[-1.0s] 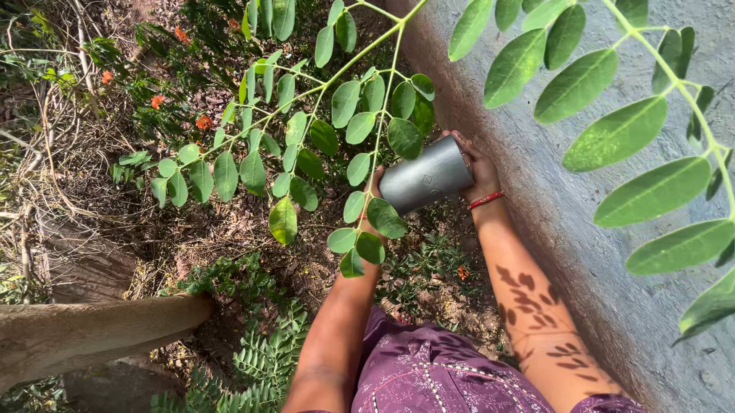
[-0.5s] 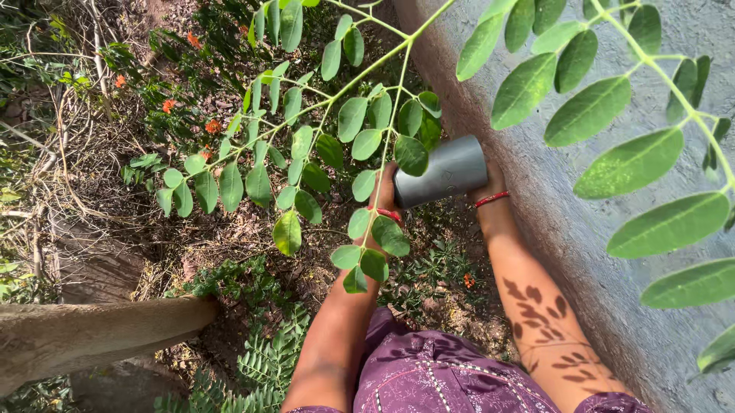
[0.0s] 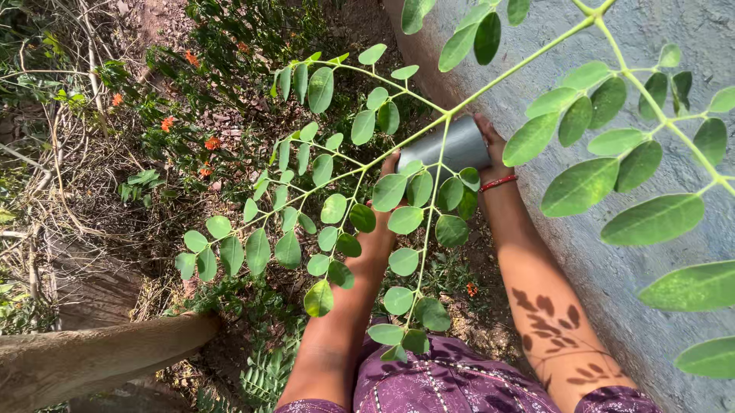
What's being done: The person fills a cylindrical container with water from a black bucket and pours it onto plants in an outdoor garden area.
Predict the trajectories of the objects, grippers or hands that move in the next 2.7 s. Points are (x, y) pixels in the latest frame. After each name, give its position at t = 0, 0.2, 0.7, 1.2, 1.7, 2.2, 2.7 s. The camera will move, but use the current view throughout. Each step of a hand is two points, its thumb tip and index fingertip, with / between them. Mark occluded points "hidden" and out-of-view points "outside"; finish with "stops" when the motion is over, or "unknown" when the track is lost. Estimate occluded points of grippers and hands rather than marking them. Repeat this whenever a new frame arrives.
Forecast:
gray cylindrical container: (443, 153) (439, 159) (427, 184) (396, 193) (376, 218) (360, 231) (359, 254)
left hand: (405, 175)/(400, 155) (394, 160)/(405, 158) (375, 176)/(381, 174) (342, 204)/(353, 196) (324, 222)/(328, 215) (302, 242)/(321, 234) (307, 260)/(314, 246)
right hand: (483, 120)/(468, 120) (479, 126)/(464, 121) (459, 146)/(444, 142) (429, 157)/(414, 155) (398, 187)/(385, 182) (398, 192)/(384, 195) (387, 222)/(377, 212)

